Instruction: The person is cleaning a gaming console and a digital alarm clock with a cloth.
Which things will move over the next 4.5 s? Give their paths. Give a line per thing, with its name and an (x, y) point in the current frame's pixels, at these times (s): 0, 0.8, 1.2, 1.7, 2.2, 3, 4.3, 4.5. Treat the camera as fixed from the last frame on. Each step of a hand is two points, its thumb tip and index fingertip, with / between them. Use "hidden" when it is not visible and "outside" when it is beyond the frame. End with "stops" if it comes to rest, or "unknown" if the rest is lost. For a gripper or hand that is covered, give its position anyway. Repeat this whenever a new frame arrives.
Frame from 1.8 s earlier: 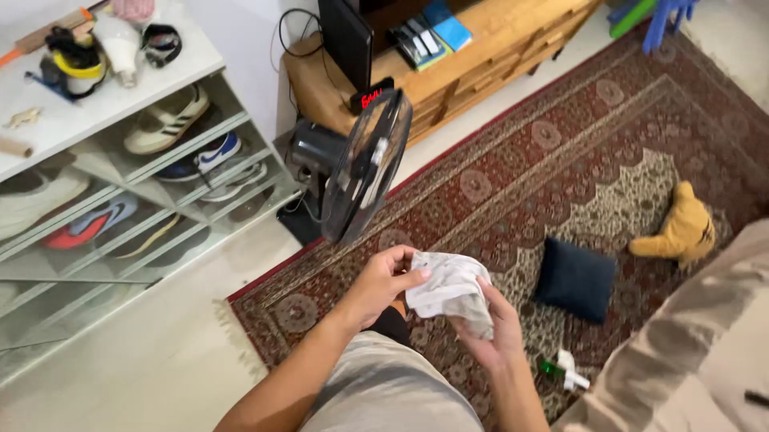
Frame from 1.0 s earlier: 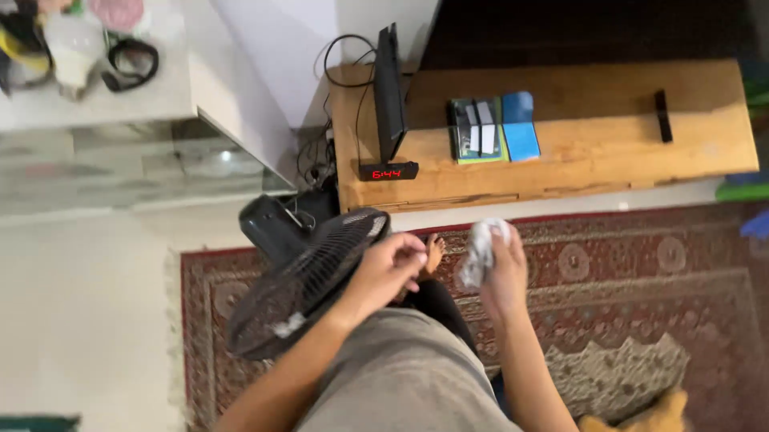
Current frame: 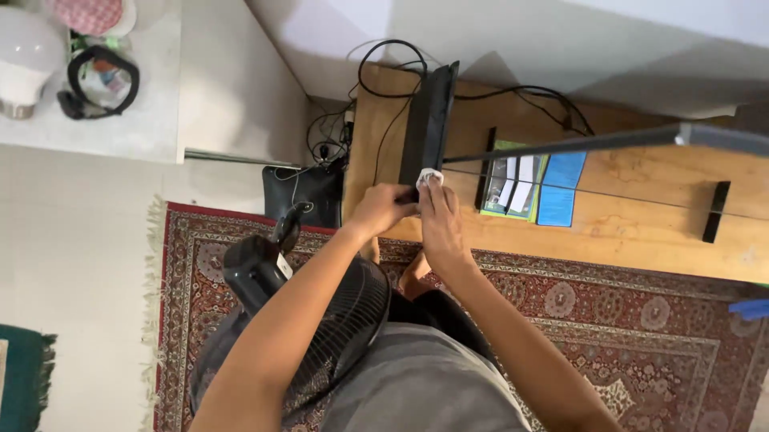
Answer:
white cleaning cloth: (429, 179) (443, 82) (433, 136) (452, 102) (445, 119) (450, 102) (447, 119) (456, 74)
black gaming console: (429, 126) (419, 122) (431, 108) (429, 103) (428, 107) (426, 105) (428, 108) (422, 96)
left hand: (419, 208)/(414, 191) (424, 205)/(411, 193) (405, 199)/(412, 191) (421, 200)/(420, 187) (416, 201)/(412, 196) (423, 201)/(415, 189) (415, 201)/(413, 191) (424, 202)/(414, 193)
right hand: (429, 213)/(426, 183) (426, 113)/(433, 91) (419, 170)/(430, 141) (420, 137)/(446, 105) (402, 148)/(440, 123) (401, 120)/(445, 104) (401, 150)/(440, 121) (408, 107)/(448, 77)

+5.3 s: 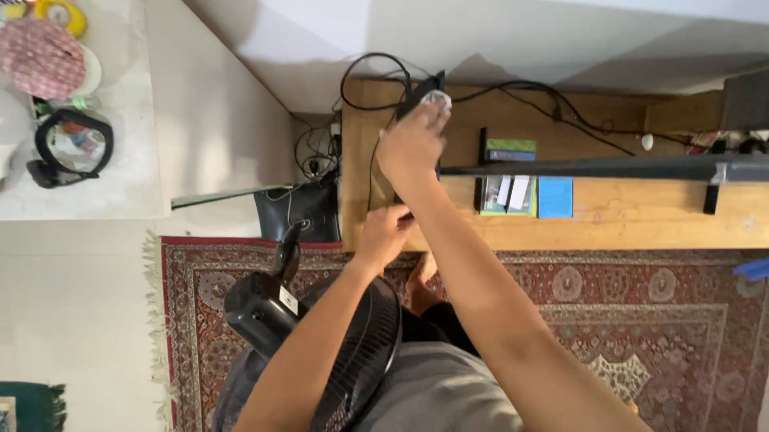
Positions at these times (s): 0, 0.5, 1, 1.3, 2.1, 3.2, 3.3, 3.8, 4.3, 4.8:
white cleaning cloth: (436, 102) (427, 193) (429, 172) (426, 266) (437, 237) (408, 170) (412, 179) (409, 181) (422, 186) (405, 150)
black gaming console: (417, 106) (420, 139) (419, 143) (422, 153) (443, 165) (422, 143) (421, 149) (419, 146) (423, 137) (423, 140)
left hand: (417, 218)/(413, 212) (405, 222)/(410, 206) (390, 222)/(405, 206) (383, 217)/(389, 208) (428, 233)/(419, 220) (406, 182)/(408, 168) (412, 195)/(415, 194) (404, 185)/(402, 186) (416, 177)/(416, 176) (403, 165)/(404, 164)
right hand: (381, 132)/(429, 100) (420, 235)/(426, 199) (429, 214)/(425, 179) (445, 271)/(430, 243) (479, 259)/(460, 242) (447, 204)/(445, 191) (445, 203)/(443, 190) (442, 200)/(442, 188) (441, 202)/(442, 191) (444, 203)/(446, 192)

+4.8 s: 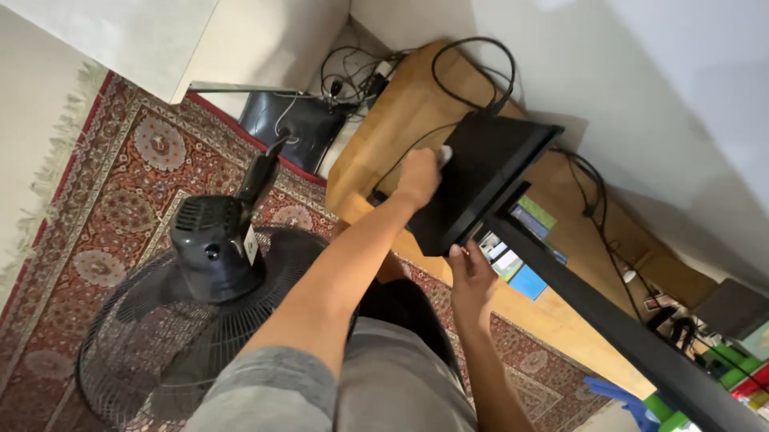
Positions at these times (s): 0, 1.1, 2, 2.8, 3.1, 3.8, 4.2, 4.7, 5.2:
white cleaning cloth: (443, 155) (441, 148) (472, 111) (538, 110) (492, 108) (467, 111) (472, 140) (504, 214) (576, 162)
black gaming console: (484, 180) (480, 178) (481, 178) (482, 188) (477, 179) (484, 174) (479, 186) (498, 182) (473, 207)
left hand: (431, 167)/(432, 167) (429, 157)/(432, 160) (453, 125)/(470, 113) (513, 123)/(535, 112) (475, 118)/(491, 109) (461, 118)/(467, 114) (457, 150)/(469, 146) (486, 219)/(504, 208) (553, 167)/(574, 164)
right hand: (455, 251)/(461, 238) (453, 246)/(461, 235) (452, 248)/(463, 239) (451, 248)/(462, 239) (449, 249)/(459, 239) (451, 248)/(463, 239) (449, 248)/(456, 235) (440, 246)/(447, 233) (425, 249)/(434, 235)

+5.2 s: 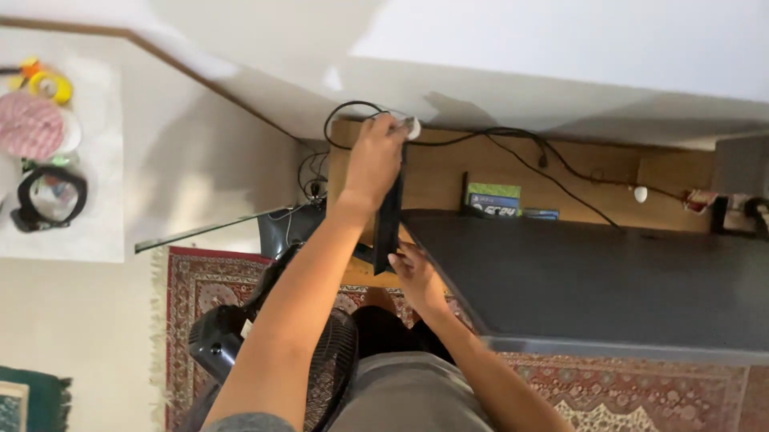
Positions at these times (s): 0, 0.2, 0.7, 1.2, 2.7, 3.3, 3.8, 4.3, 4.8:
white cleaning cloth: (410, 127) (408, 163) (400, 305) (420, 282) (378, 241) (375, 228) (384, 237) (377, 203) (380, 212)
black gaming console: (389, 204) (392, 209) (398, 184) (395, 184) (399, 182) (394, 179) (396, 191) stops
left hand: (397, 142)/(409, 129) (392, 178)/(406, 165) (394, 277)/(392, 258) (388, 256)/(377, 248) (397, 246)/(379, 220) (392, 244)/(371, 228) (395, 245)/(378, 231) (399, 243)/(379, 230) (385, 242)/(374, 227)
right hand: (393, 257)/(399, 242) (390, 256)/(398, 237) (410, 275)/(405, 264) (417, 271)/(418, 263) (380, 232)/(378, 230) (379, 230)/(377, 225) (388, 243)/(389, 230) (375, 218)/(374, 210) (378, 228)/(380, 211)

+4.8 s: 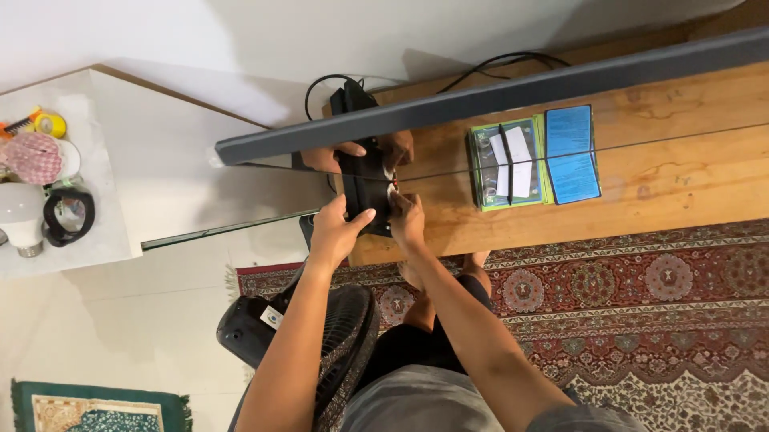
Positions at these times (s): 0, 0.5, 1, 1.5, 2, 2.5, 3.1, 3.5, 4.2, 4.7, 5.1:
white cleaning cloth: (392, 192) (378, 195) (382, 196) (404, 164) (369, 142) (356, 108) (393, 203) (406, 214) (433, 222) (419, 220) (406, 224)
black gaming console: (364, 162) (364, 164) (359, 152) (358, 152) (357, 151) (344, 156) (355, 158) (371, 160) (381, 166) (384, 165) (390, 173)
left hand: (372, 212)/(362, 201) (367, 214)/(362, 202) (367, 211)/(359, 198) (369, 210)/(346, 195) (372, 214)/(355, 211) (366, 213)/(347, 200) (369, 220)/(356, 195) (387, 229)/(366, 196) (382, 221)/(385, 206) (381, 213)/(386, 210) (388, 206)/(392, 207)
right hand: (394, 208)/(391, 190) (384, 212)/(379, 198) (388, 209)/(389, 192) (400, 172)/(406, 159) (374, 147)/(376, 132) (355, 109)/(361, 109) (377, 217)/(397, 194) (383, 215)/(397, 199) (438, 221)/(439, 205) (397, 228)/(420, 207) (381, 233)/(409, 219)

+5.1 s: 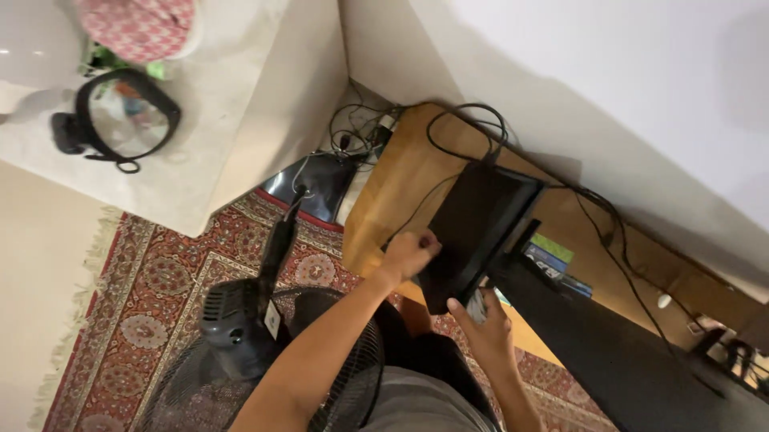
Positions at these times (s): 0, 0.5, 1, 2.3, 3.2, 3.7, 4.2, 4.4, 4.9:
white cleaning cloth: (477, 305) (473, 310) (476, 321) (491, 322) (484, 295) (474, 282) (472, 287) (471, 285) (466, 284)
black gaming console: (478, 235) (478, 239) (478, 242) (500, 238) (481, 224) (471, 225) (466, 229) (466, 229) (461, 223)
left hand: (437, 246)/(435, 244) (450, 243)/(442, 226) (450, 259)/(440, 241) (490, 302)/(461, 247) (468, 302)/(458, 241) (443, 167)/(444, 148) (458, 152)/(465, 146) (466, 159)/(470, 156) (466, 156)/(468, 144)
right hand: (452, 301)/(469, 290) (451, 305)/(464, 296) (464, 317)/(475, 308) (494, 322)/(488, 312) (469, 286)/(472, 290) (445, 275)/(472, 273) (443, 281)/(463, 279) (444, 281)/(461, 282) (438, 280)/(458, 284)

